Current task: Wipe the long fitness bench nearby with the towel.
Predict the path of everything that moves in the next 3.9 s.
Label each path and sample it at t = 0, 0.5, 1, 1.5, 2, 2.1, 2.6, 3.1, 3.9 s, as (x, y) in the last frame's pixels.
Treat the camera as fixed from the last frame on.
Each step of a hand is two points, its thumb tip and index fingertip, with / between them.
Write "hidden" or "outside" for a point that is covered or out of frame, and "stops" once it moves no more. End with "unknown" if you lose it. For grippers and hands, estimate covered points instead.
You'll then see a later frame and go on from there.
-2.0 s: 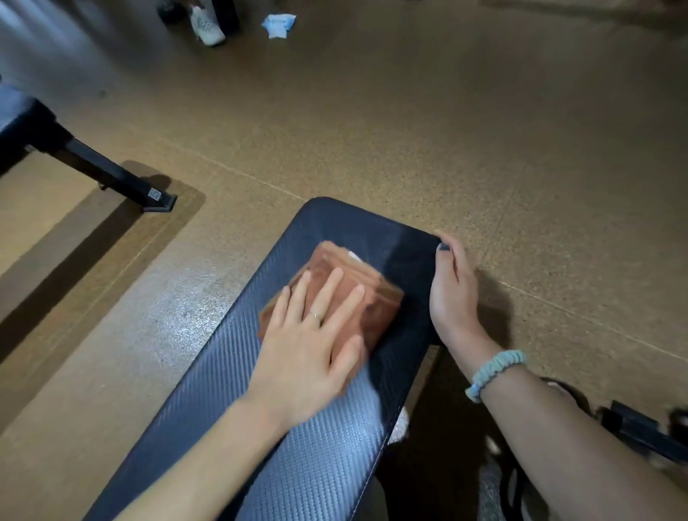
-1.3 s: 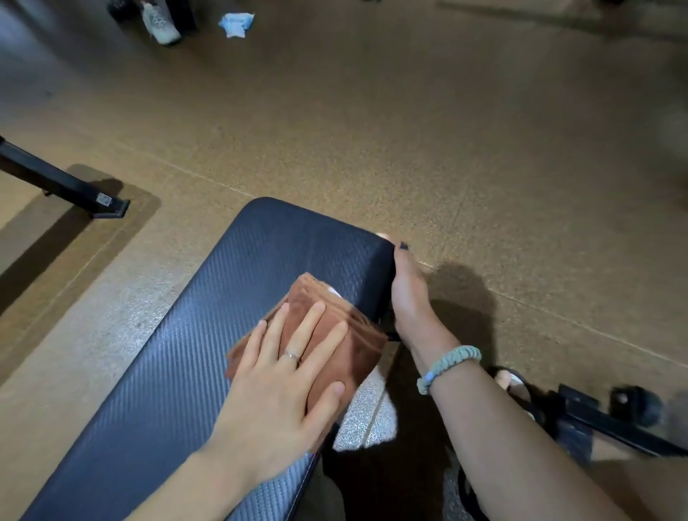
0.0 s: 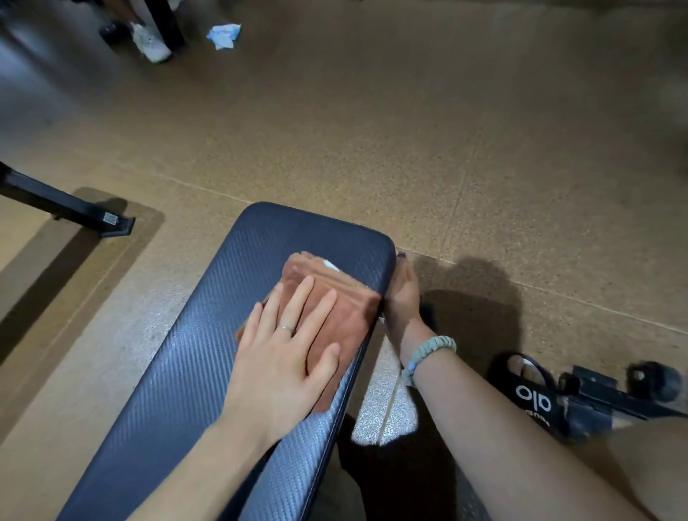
folded brown towel: (314, 322) (313, 257) (317, 235) (298, 227) (239, 273) (256, 231) (344, 252) (322, 364) (387, 1)
left hand: (332, 344)/(329, 295) (332, 269)/(322, 232) (335, 239)/(327, 211) (311, 230)/(310, 203) (250, 267)/(240, 233) (257, 221)/(249, 196) (368, 269)/(363, 231) (358, 401)/(344, 327) outside
right hand: (393, 258)/(377, 264) (395, 245)/(376, 243) (391, 245)/(382, 234) (383, 242)/(386, 232) (382, 246)/(378, 223) (381, 247)/(375, 223) (409, 235)/(374, 235) (376, 240)/(372, 233) outside

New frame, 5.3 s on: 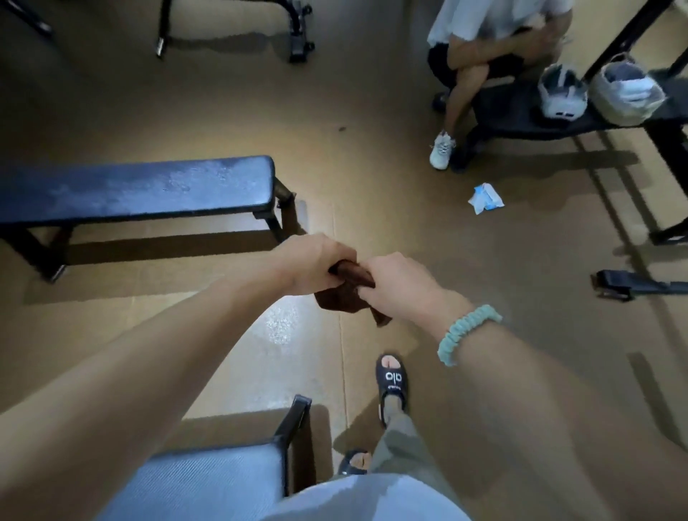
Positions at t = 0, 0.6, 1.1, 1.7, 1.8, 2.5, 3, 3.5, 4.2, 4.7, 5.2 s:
folded brown towel: (353, 290) (269, 153) (243, 137) (254, 178) (254, 177) (255, 162) (255, 167) (254, 168) (243, 160) (241, 161) (212, 161)
left hand: (341, 275)/(348, 272) (255, 148)/(250, 139) (227, 170)/(219, 167) (232, 190)/(233, 193) (231, 190)/(233, 193) (233, 193)/(234, 192) (234, 194)/(234, 193) (233, 195)/(233, 193) (208, 190)/(211, 197) stops
right hand: (363, 284)/(360, 285) (273, 147)/(271, 149) (254, 147)/(245, 133) (250, 193)/(243, 183) (251, 190)/(244, 182) (252, 173)/(246, 168) (252, 176)/(246, 172) (252, 178)/(246, 175) (239, 165)/(235, 163) (241, 167)/(236, 163) (205, 164)/(200, 161)

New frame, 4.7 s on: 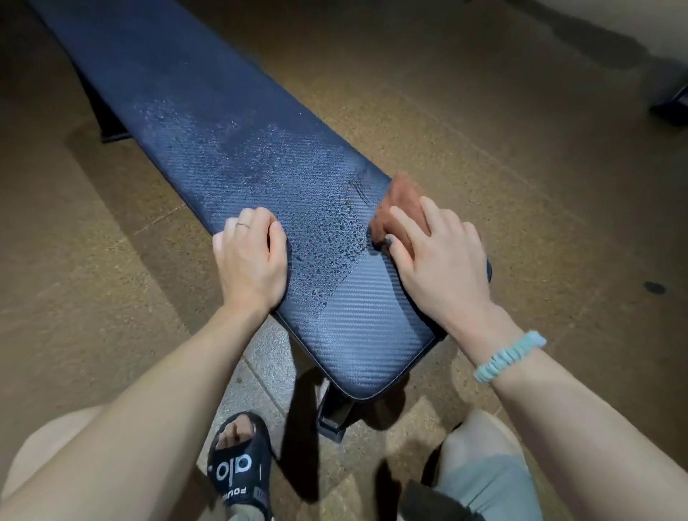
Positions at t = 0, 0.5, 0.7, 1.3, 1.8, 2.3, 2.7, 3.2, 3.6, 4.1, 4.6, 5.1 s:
folded brown towel: (414, 221) (359, 165) (394, 200) (303, 286) (291, 254) (265, 248) (272, 262) (286, 288) (246, 239) (233, 196) (221, 185) (279, 109)
left hand: (273, 222)/(273, 236) (273, 225)/(273, 238) (275, 227)/(274, 240) (242, 161)/(239, 179) (234, 160)/(233, 179) (214, 141)/(223, 147) (216, 150)/(225, 154) (218, 155)/(227, 152) (213, 145)/(224, 153) (197, 130)/(208, 141) (194, 125)/(198, 140) (197, 129)/(207, 138)
right hand: (395, 236)/(400, 213) (336, 160)/(339, 144) (375, 207)/(380, 185) (261, 297)/(281, 261) (255, 277)/(267, 237) (242, 280)/(224, 230) (244, 292)/(229, 245) (275, 318)/(255, 287) (237, 273)/(214, 238) (199, 212)/(211, 181) (183, 190)/(208, 158) (248, 103)/(260, 85)

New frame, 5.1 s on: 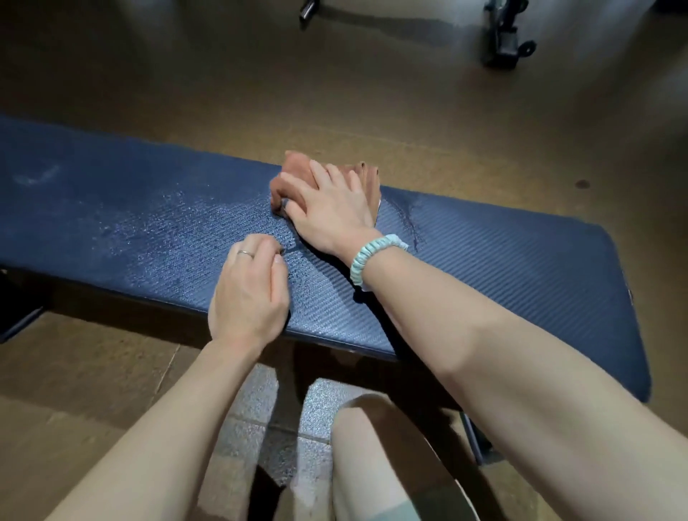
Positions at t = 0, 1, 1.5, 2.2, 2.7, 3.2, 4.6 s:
folded brown towel: (325, 191) (441, 200) (323, 185) (280, 256) (227, 240) (169, 257) (191, 159)
left hand: (273, 256)/(276, 259) (281, 259)/(278, 268) (280, 257)/(276, 263) (159, 212)/(165, 232) (133, 203)/(140, 220) (111, 218)/(124, 227) (107, 219)/(118, 226)
right hand: (293, 200)/(284, 177) (421, 210)/(414, 188) (300, 206)/(290, 183) (251, 297)/(245, 258) (191, 269)/(200, 237) (114, 284)/(129, 253) (154, 166)/(162, 164)

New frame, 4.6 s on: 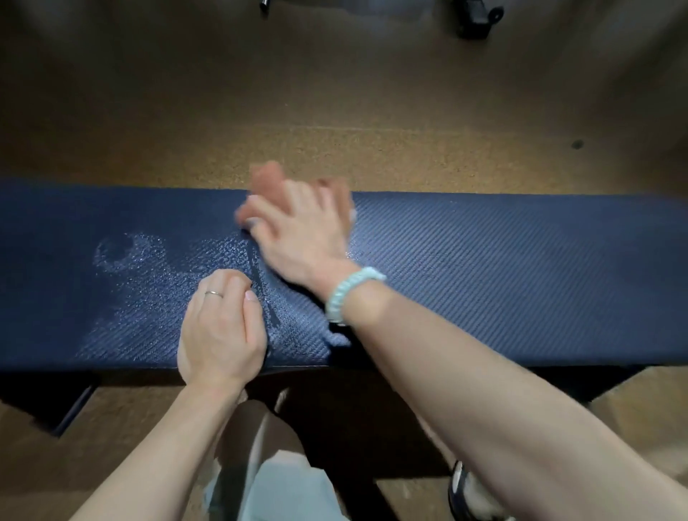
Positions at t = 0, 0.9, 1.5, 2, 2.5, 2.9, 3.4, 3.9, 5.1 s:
folded brown towel: (295, 204) (448, 274) (288, 344) (217, 288) (203, 241) (399, 225) (415, 222) (221, 207) (190, 189)
left hand: (243, 293)/(245, 295) (244, 295)/(250, 297) (154, 292)/(163, 299) (133, 293)/(149, 302) (145, 293)/(153, 302) (152, 291)/(160, 302) (149, 294)/(159, 306) (155, 294)/(161, 306) (154, 295)/(164, 303)
right hand: (264, 222)/(258, 215) (415, 296)/(410, 264) (289, 399)/(254, 361) (213, 333)/(186, 305) (186, 278)/(165, 256) (370, 245)/(366, 224) (390, 246)/(382, 221) (193, 237)/(184, 213) (173, 213)/(157, 198)

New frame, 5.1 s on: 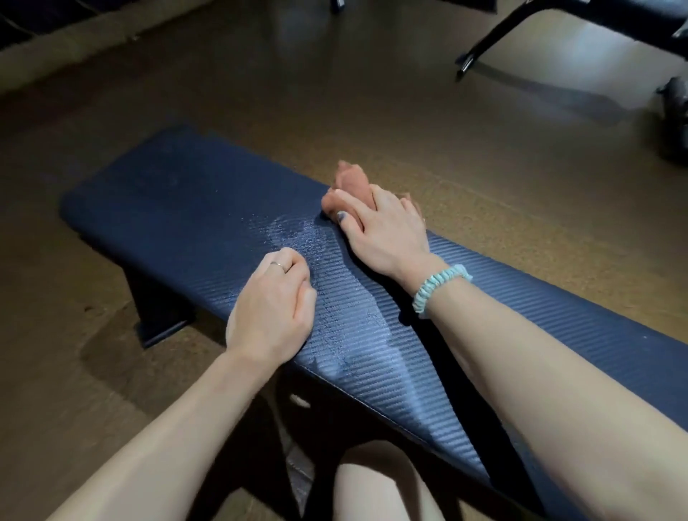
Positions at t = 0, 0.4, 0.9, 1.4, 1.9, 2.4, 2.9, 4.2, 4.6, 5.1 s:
folded brown towel: (368, 202) (365, 252) (291, 271) (335, 313) (351, 323) (277, 308) (250, 212) (277, 157) (247, 151) (285, 174)
left hand: (304, 282)/(303, 291) (240, 230)/(237, 240) (227, 234)/(224, 245) (225, 231)/(231, 244) (216, 226)/(218, 236) (180, 208)/(180, 216) (176, 206)/(181, 215) (169, 205)/(178, 210) stops
right hand: (345, 217)/(335, 198) (336, 272)/(337, 240) (246, 291)/(264, 256) (284, 320)/(314, 286) (304, 331)/(331, 297) (242, 347)/(245, 296) (213, 231)/(224, 202) (263, 164)/(257, 151) (220, 155)/(232, 142) (254, 185)/(265, 168)

